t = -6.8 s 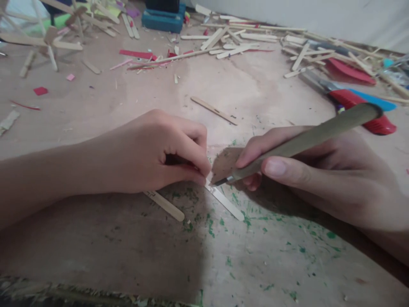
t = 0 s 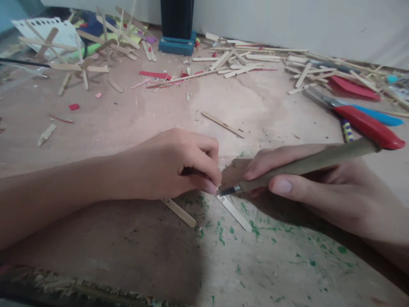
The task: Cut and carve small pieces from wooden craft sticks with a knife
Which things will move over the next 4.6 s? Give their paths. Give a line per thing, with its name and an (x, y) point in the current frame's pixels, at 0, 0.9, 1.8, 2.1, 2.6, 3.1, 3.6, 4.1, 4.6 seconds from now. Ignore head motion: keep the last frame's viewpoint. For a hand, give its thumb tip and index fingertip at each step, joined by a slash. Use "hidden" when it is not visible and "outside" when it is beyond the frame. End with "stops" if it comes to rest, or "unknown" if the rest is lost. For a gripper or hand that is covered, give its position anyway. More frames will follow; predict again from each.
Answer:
wooden-handled carving knife: hidden (322, 153) (326, 147) (330, 145) (334, 145) (328, 146) (317, 150) stops
left hand: (213, 182)/(212, 192) (223, 187)/(208, 200) (216, 250)/(200, 226) (212, 250)/(193, 241) (211, 221)/(197, 229) (210, 198)/(194, 222) (221, 189)/(217, 193) (221, 186)/(213, 191) (218, 187)/(213, 191)

